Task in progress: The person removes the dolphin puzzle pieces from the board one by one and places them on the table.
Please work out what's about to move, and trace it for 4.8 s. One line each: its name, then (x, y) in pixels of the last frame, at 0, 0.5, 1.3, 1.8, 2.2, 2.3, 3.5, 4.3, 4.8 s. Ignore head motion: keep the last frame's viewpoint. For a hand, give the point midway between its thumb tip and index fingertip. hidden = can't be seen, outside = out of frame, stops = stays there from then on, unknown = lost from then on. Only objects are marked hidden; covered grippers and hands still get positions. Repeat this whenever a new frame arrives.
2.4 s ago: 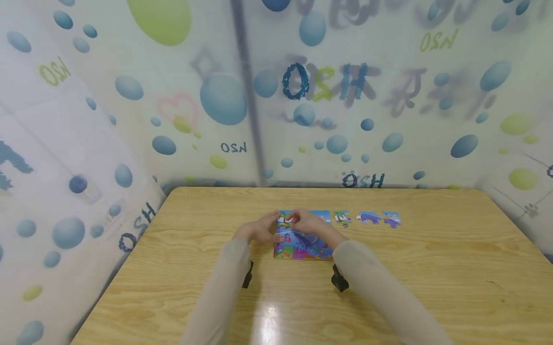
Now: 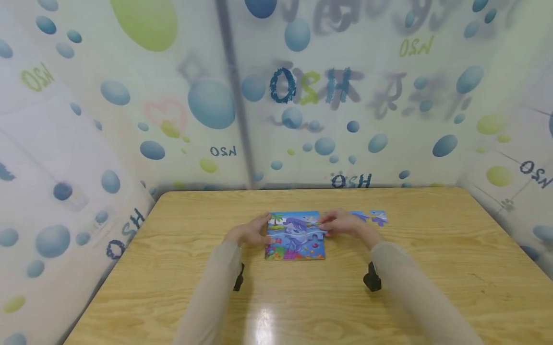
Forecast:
blue sea puzzle piece: (316, 234) (327, 234) (336, 236) stops
right hand: (314, 227) (327, 228) (336, 230) (339, 225) (330, 223) (327, 224) (293, 221) (286, 224) (288, 223)

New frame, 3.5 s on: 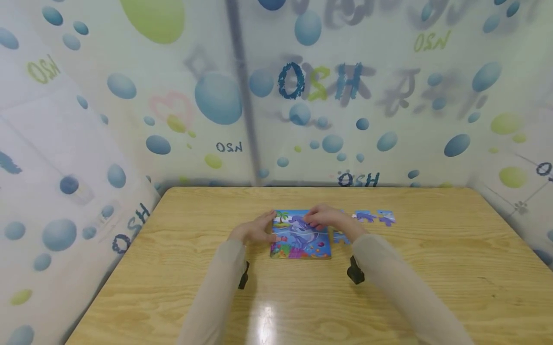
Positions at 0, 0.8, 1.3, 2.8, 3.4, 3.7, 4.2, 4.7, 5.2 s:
dolphin belly puzzle piece: (301, 233) (300, 233) (300, 233) (307, 230) (327, 233) (335, 233) (350, 235) (366, 237) (368, 238)
right hand: (299, 219) (291, 223) (294, 221) (306, 220) (323, 223) (331, 224) (345, 227) (363, 228) (367, 227)

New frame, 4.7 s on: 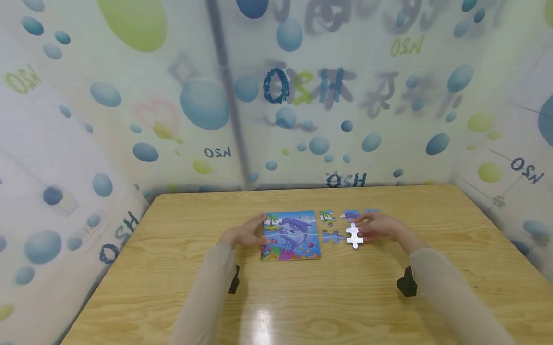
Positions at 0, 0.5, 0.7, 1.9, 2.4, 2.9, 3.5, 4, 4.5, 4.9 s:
right hand: (351, 228) (354, 226) (355, 225) (325, 218) (305, 219) (299, 224) stops

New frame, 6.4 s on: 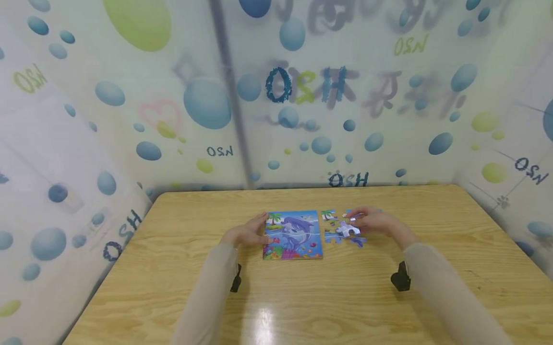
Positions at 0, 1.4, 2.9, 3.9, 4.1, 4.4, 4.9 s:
blue and purple edge puzzle piece: (347, 230) (383, 233) stops
right hand: (344, 222) (379, 227) (370, 214) (322, 209) (317, 210) (310, 213) (297, 219)

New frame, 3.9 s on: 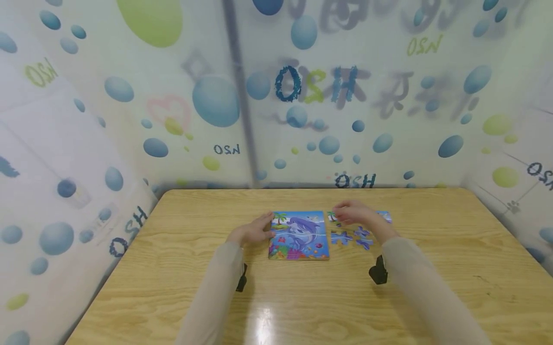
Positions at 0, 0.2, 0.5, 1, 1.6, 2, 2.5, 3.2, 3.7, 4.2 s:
green coral corner puzzle piece: (278, 251) (278, 251) (278, 251) (278, 251) (278, 251) (278, 251) (278, 250) (279, 248) (281, 246) (290, 247)
right hand: (329, 210) (324, 211) (316, 213) (303, 219) (286, 227) (277, 235) (274, 238) (276, 236) (279, 235) (288, 236)

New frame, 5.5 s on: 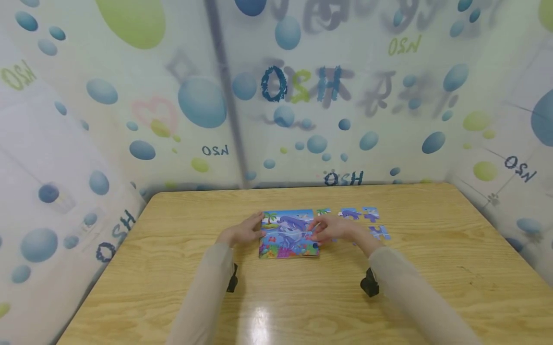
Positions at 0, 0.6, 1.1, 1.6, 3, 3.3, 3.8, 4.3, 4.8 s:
green coral corner puzzle piece: (311, 247) (326, 251) (334, 257) (333, 259) (328, 258) stops
right hand: (306, 235) (322, 240) (330, 249) (331, 246) (289, 232) (281, 232) (276, 238) (277, 239) (278, 242)

